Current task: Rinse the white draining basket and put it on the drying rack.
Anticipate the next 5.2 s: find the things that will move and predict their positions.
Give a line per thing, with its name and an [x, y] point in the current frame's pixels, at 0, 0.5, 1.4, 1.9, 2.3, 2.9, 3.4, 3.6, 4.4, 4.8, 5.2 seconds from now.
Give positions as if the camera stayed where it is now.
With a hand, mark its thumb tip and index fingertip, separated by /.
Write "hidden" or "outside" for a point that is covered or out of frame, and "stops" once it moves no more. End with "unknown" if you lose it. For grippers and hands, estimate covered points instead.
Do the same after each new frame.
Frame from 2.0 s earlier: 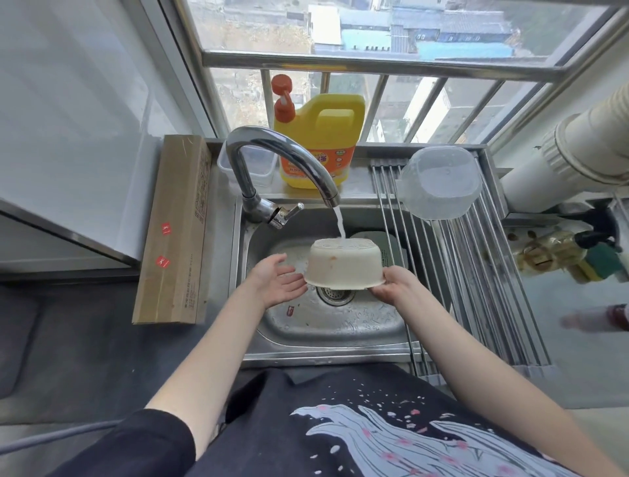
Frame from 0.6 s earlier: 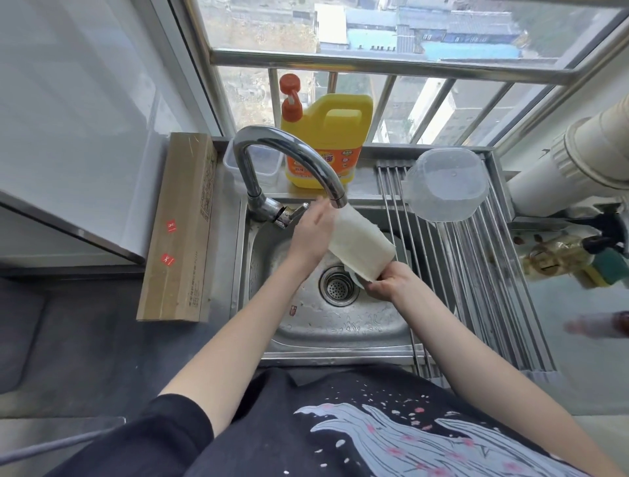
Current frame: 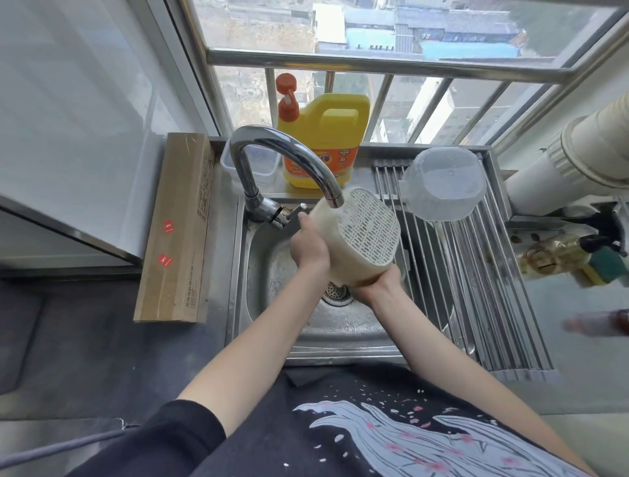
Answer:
white draining basket: [356, 236] [325, 256] [320, 256] [318, 255] [326, 243] [318, 257] [330, 246] [337, 250] [338, 257] [331, 248] [334, 249]
left hand: [303, 216]/[315, 228] [288, 257]/[321, 266] [281, 254]/[316, 259] [281, 246]/[309, 247] unknown
right hand: [373, 258]/[359, 250] [360, 218]/[342, 226] [314, 241]/[323, 237] [321, 223]/[352, 194] [313, 235]/[331, 212] [352, 253]/[367, 229] [371, 251]/[356, 255] [363, 275]/[354, 264] [370, 221]/[350, 232] [355, 240]/[344, 239] [357, 266]/[351, 251]

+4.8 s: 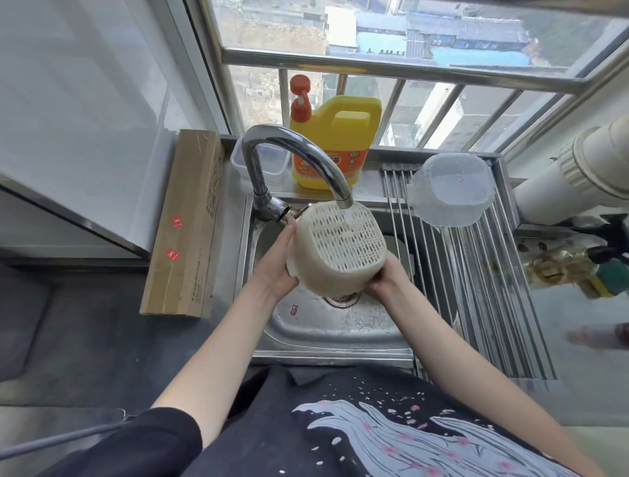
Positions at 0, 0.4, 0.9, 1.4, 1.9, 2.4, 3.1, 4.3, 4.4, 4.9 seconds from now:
white draining basket: [337, 249] [341, 250] [342, 253] [343, 251] [353, 251] [344, 266] [349, 251] [328, 280] [331, 280] [354, 254]
left hand: [296, 221]/[319, 228] [320, 245]/[330, 242] [314, 259]/[314, 268] [327, 242]/[332, 252] [315, 222]/[327, 231] [316, 289]/[323, 260] [320, 282]/[314, 245] [305, 242]/[290, 263] [313, 236]/[287, 253] [334, 211]/[314, 231]
right hand: [362, 242]/[351, 240] [362, 268]/[357, 253] [364, 242]/[357, 239] [330, 247]/[341, 234] [331, 259]/[339, 261] [351, 264]/[330, 237] [331, 292]/[340, 290] [339, 245]/[346, 242] [343, 246]/[355, 253] [406, 256]/[389, 260]

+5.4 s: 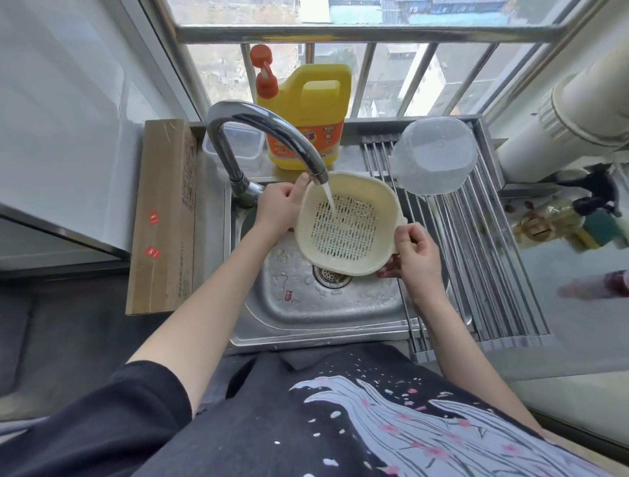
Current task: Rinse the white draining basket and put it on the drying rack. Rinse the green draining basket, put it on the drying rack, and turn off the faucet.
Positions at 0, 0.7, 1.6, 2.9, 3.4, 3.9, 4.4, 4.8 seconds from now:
white draining basket: [348, 224] [349, 272] [419, 266] [444, 225] stops
green draining basket: [368, 257] [368, 257] [368, 257] [368, 257] [369, 232] [337, 241] [310, 222] [301, 229]
left hand: [307, 172]/[297, 208] [304, 282]/[314, 295] [376, 271]/[361, 241] [360, 246]/[374, 240] [259, 271]/[270, 268] [289, 276]/[289, 270] [304, 259]/[301, 251] [299, 255]/[287, 242]
right hand: [399, 225]/[394, 241] [402, 264]/[366, 278] [453, 261]/[443, 262] [454, 232]/[448, 261] [367, 260]/[362, 275] [359, 271]/[354, 279] [344, 257]/[337, 268] [351, 267]/[336, 235]

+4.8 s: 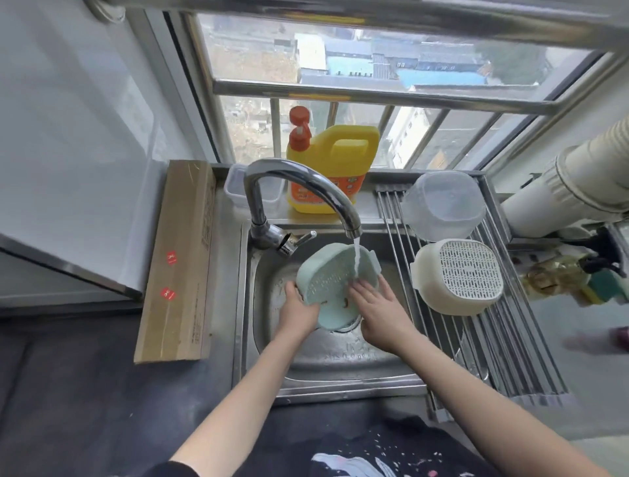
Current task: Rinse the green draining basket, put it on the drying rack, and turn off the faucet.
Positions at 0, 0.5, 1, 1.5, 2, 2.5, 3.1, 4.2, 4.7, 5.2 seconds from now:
green draining basket: [337, 283] [341, 278] [339, 280] [340, 280] [338, 277] [336, 281] [339, 276] [363, 263] [359, 264] [341, 266]
left hand: [317, 301]/[304, 287] [318, 304]/[306, 285] [322, 308]/[306, 290] [320, 302]/[306, 288] [319, 303]/[305, 291] [322, 309]/[305, 295] [337, 324]/[341, 309] [341, 286]/[346, 288] [330, 281]/[346, 289] [316, 286]/[330, 295]
right hand: [367, 315]/[352, 281] [348, 320]/[340, 277] [361, 321]/[333, 291] [371, 314]/[357, 274] [357, 336]/[332, 303] [374, 312]/[347, 279] [369, 325]/[338, 318] [356, 320]/[348, 280] [359, 314]/[358, 269] [356, 270]/[335, 274]

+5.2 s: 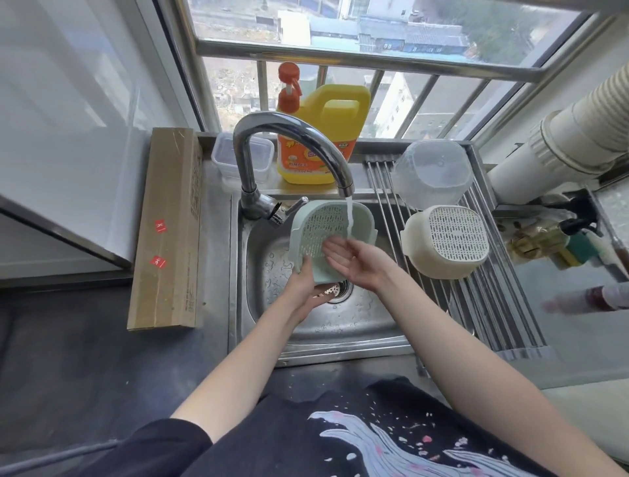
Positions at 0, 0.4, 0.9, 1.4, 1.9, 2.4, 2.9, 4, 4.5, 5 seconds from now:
green draining basket: [332, 236] [339, 234] [337, 227] [344, 231] [348, 230] [346, 231] [351, 217] [332, 245] [328, 265] [337, 255]
left hand: [308, 254]/[322, 264] [324, 258]/[335, 265] [324, 254]/[330, 251] [321, 248]/[343, 260] [327, 253]/[350, 263] [327, 246]/[334, 259] [331, 253]/[329, 247] [312, 276]/[319, 271] [303, 289]/[312, 294] [306, 277]/[312, 277]
right hand: [348, 237]/[327, 241] [341, 227]/[328, 233] [354, 266]/[342, 231] [325, 288]/[315, 255] [334, 286]/[333, 255] [367, 267]/[361, 267] [345, 270]/[351, 233] [363, 272]/[348, 262] [364, 278]/[364, 274] [374, 274]/[359, 270]

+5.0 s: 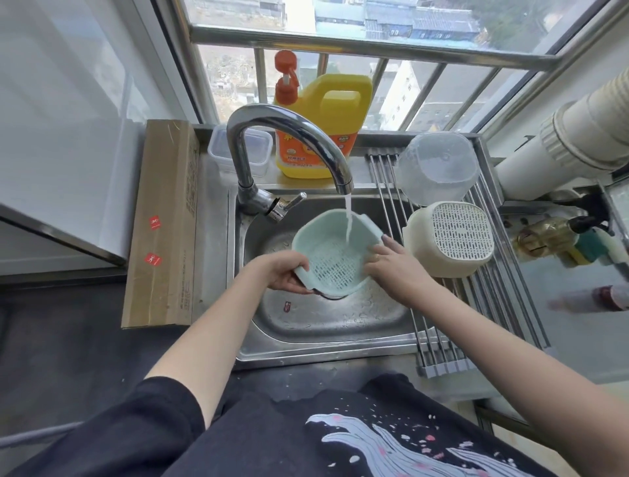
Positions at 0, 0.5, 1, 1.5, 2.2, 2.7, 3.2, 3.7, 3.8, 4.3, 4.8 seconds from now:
green draining basket: [337, 253] [363, 231] [363, 229] [338, 255] [338, 236] [333, 258] [327, 256] [341, 267] [343, 256] [351, 241] [334, 236]
left hand: [304, 274]/[311, 274] [333, 240]/[336, 256] [288, 228]/[302, 251] [309, 220]/[325, 236] [318, 223]/[322, 235] [320, 219]/[305, 251] [311, 209]/[310, 243] [313, 222]/[330, 238] [309, 218]/[328, 231] [317, 202]/[351, 215] [314, 208]/[336, 228]
right hand: [374, 272]/[359, 268] [393, 281]/[381, 270] [389, 243]/[379, 246] [370, 253]/[359, 253] [333, 254]/[324, 227] [350, 223]/[342, 242] [340, 217]/[332, 220] [366, 244]/[358, 245] [372, 255]/[351, 244] [359, 273]/[341, 264] [320, 262]/[317, 230]

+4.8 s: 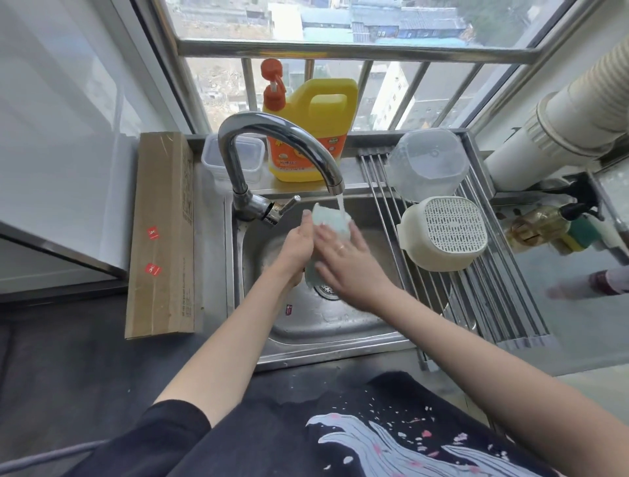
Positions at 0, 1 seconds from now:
green draining basket: [329, 236] [322, 264]
left hand: [309, 210]/[331, 228] [313, 224]/[323, 248]
right hand: [317, 262]/[312, 232] [339, 228]/[338, 231]

